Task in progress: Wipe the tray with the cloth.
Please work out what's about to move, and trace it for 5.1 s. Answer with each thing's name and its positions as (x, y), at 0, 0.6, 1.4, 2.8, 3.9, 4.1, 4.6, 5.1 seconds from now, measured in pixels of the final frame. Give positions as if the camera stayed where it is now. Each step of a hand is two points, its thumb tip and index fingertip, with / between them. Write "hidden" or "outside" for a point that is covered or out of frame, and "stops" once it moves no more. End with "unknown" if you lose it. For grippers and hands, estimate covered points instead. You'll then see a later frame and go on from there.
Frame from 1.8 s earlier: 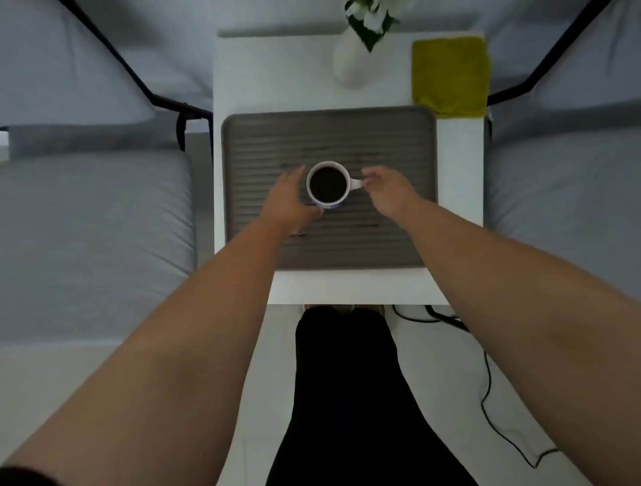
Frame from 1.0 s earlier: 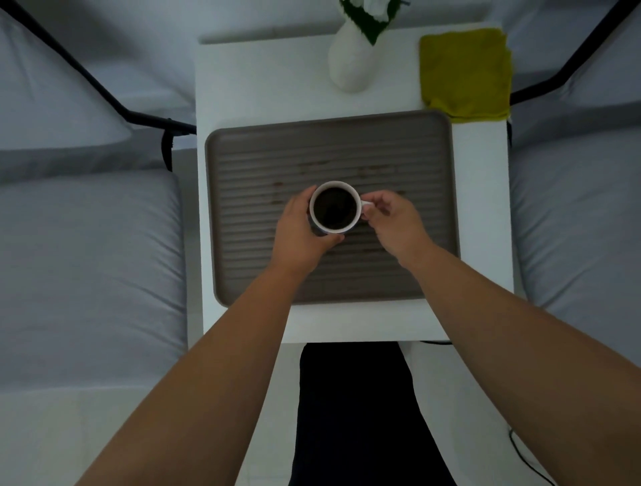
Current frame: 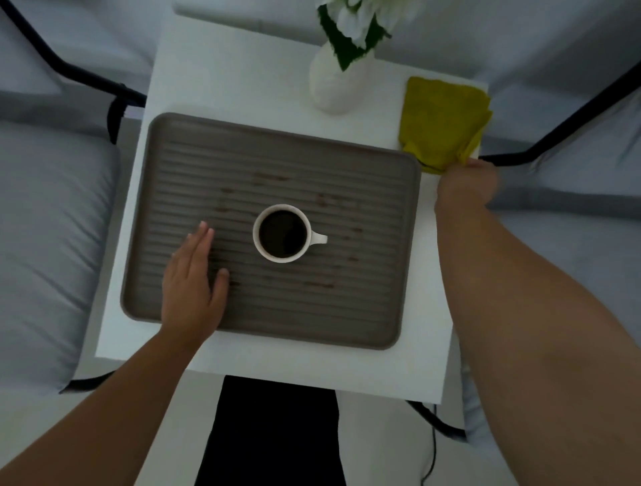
yellow cloth: (443, 122) (406, 140) (328, 175) (197, 167) (188, 171) (172, 164) (181, 204) (214, 209)
left hand: (221, 269)/(208, 228) (222, 301)/(203, 263) (149, 236)/(108, 201) (135, 233)/(131, 205) (137, 231)/(133, 204) (136, 231)/(135, 204) stops
right hand: (459, 165)/(466, 158) (420, 160)/(419, 148) (324, 197)/(324, 175) (202, 178)/(204, 173) (194, 179)/(189, 171) (171, 181)/(166, 173) (162, 227)/(183, 204) (197, 239)/(221, 207)

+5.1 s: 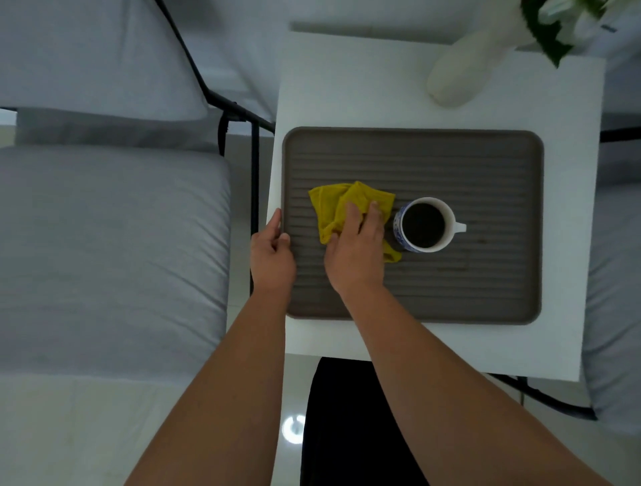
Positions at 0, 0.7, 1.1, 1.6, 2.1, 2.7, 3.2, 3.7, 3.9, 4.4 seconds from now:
white and blue coffee cup: (425, 225) (425, 225) (425, 225) (425, 225) (424, 225) (452, 200) (475, 163) stops
yellow cloth: (351, 209) (353, 210) (325, 212) (327, 237) (327, 237) (327, 237) (327, 237) (327, 237) (324, 225) (393, 239)
left hand: (285, 235)/(280, 210) (282, 242)/(276, 214) (282, 243)/(278, 214) (282, 243)/(275, 215) (283, 241)/(274, 213) (284, 241)/(275, 213) (284, 241)/(276, 212) (281, 245)/(275, 215) stops
right hand: (336, 238)/(354, 207) (319, 232)/(357, 205) (317, 242)/(323, 214) (419, 244)/(428, 214) (460, 227)/(453, 232) (486, 212)/(482, 220) (510, 176)/(507, 183) (335, 253)/(328, 232) (314, 258)/(296, 228) (366, 266)/(368, 234)

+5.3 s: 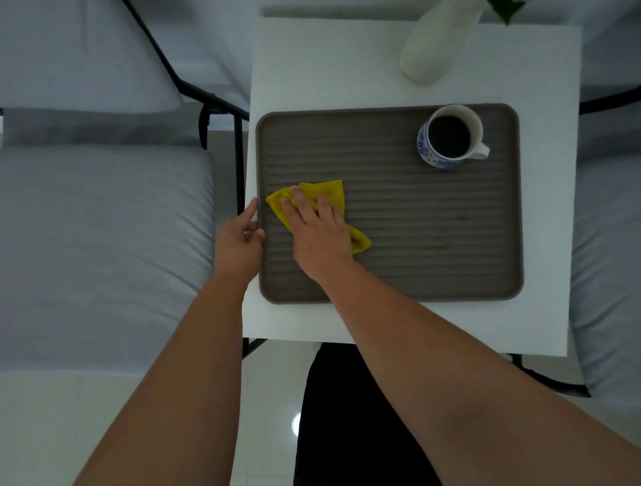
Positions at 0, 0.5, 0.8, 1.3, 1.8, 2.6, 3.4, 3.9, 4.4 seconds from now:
yellow cloth: (314, 204) (338, 199) (322, 175) (328, 190) (449, 232) (408, 243) (445, 252) (398, 260) (369, 256)
left hand: (258, 231)/(254, 199) (257, 231)/(255, 199) (257, 232)/(254, 201) (257, 231)/(254, 200) (258, 242)/(250, 223) (283, 250)/(255, 221) (286, 251)/(256, 221) stops
right hand: (298, 233)/(286, 192) (312, 219)/(312, 181) (323, 189)/(318, 156) (314, 224)/(299, 194) (411, 242)/(422, 219) (388, 256)/(382, 235) (420, 261)/(428, 240) (391, 281)/(377, 259) (345, 274)/(341, 260)

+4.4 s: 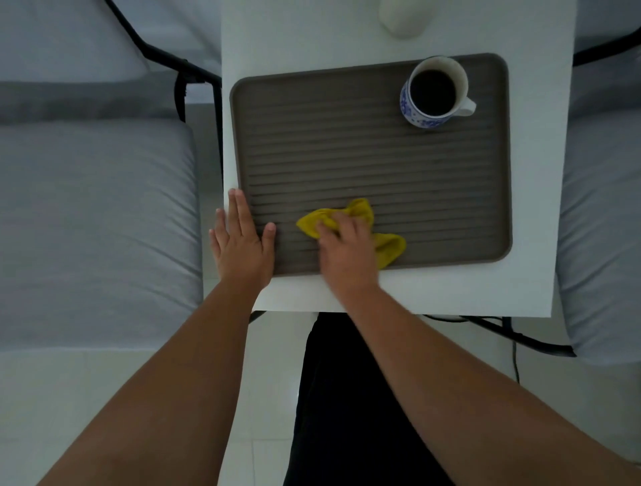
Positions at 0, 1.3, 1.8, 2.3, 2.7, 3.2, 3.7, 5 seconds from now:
yellow cloth: (353, 225) (463, 205) (453, 187) (450, 166) (434, 163) (419, 159) (454, 170) (405, 185)
left hand: (269, 223)/(235, 193) (271, 223)/(241, 191) (269, 224)/(238, 191) (268, 225)/(237, 191) (269, 225)/(237, 191) (269, 225)/(237, 191) (269, 224)/(237, 191) (257, 215)/(240, 188)
right hand: (328, 244)/(324, 230) (493, 191)/(492, 191) (472, 174)/(477, 157) (454, 169)/(471, 139) (423, 176)/(421, 136) (399, 178)/(392, 140) (425, 186)/(434, 144) (392, 211)/(397, 168)

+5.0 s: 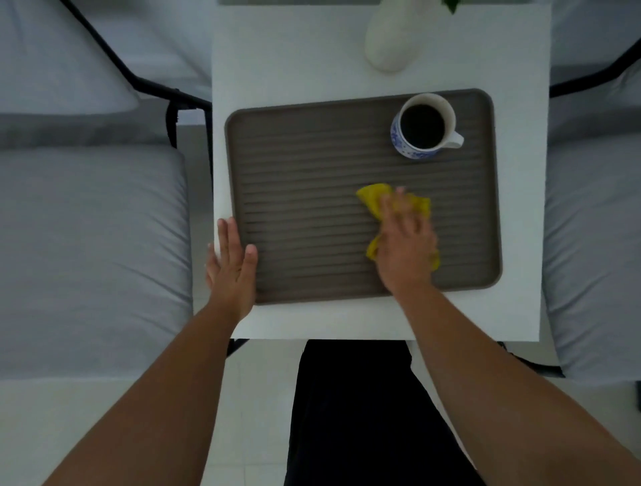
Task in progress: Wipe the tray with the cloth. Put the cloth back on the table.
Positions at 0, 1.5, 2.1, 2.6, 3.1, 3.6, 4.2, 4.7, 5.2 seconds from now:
yellow cloth: (394, 212) (367, 185) (341, 143) (293, 185) (389, 230) (398, 241) (441, 258) (540, 228) (592, 225)
left hand: (248, 244)/(231, 217) (261, 252)/(232, 219) (262, 252)/(231, 219) (258, 252)/(230, 220) (259, 251)/(232, 219) (393, 282)/(371, 253) (434, 280)/(407, 274) (544, 264)/(430, 238) (566, 223)/(550, 198)
right hand: (381, 238)/(385, 196) (340, 191)/(354, 165) (314, 160)/(325, 117) (272, 215)/(243, 191) (373, 245)/(366, 221) (424, 277)/(439, 254) (483, 262)/(484, 258) outside outside

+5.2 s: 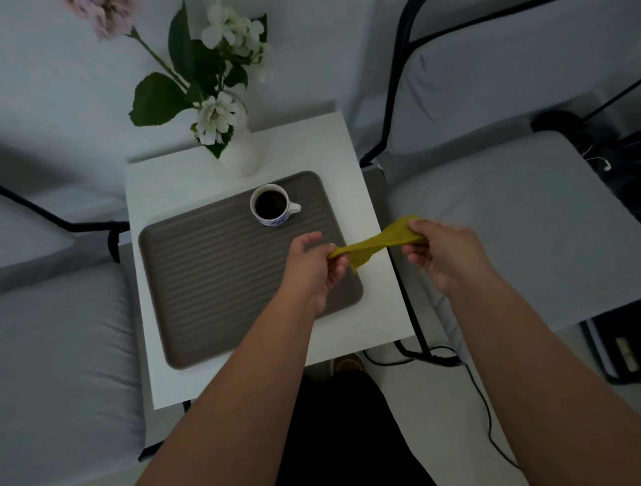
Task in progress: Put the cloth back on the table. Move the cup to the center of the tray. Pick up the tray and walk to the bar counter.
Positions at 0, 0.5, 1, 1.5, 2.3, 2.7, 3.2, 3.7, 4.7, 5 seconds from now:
white and blue coffee cup: (270, 205) (270, 205) (270, 205) (270, 205) (268, 215) (255, 233) (247, 265) (248, 265) (222, 279) (148, 307)
yellow cloth: (379, 241) (339, 151) (330, 144) stops
gray-brown ribbed tray: (248, 268) (248, 268) (248, 268) (248, 268) (248, 268) (248, 268) (248, 268) (248, 268) (231, 281) (166, 315)
left hand: (331, 248)/(324, 235) (305, 138)/(307, 139) (290, 158)/(298, 164) (245, 227)/(242, 216) (254, 246)/(245, 217) (249, 267)/(233, 240) (244, 299)/(227, 275) (178, 318)/(156, 309) (105, 357)/(107, 353) outside
right hand: (409, 221)/(408, 224) (372, 135)/(370, 134) (361, 162)/(360, 162) (323, 191)/(316, 185) (288, 216)/(287, 220) (276, 232)/(274, 235) (268, 257)/(265, 263) (332, 226)/(339, 209) (335, 242)/(332, 229) (295, 227)/(289, 209)

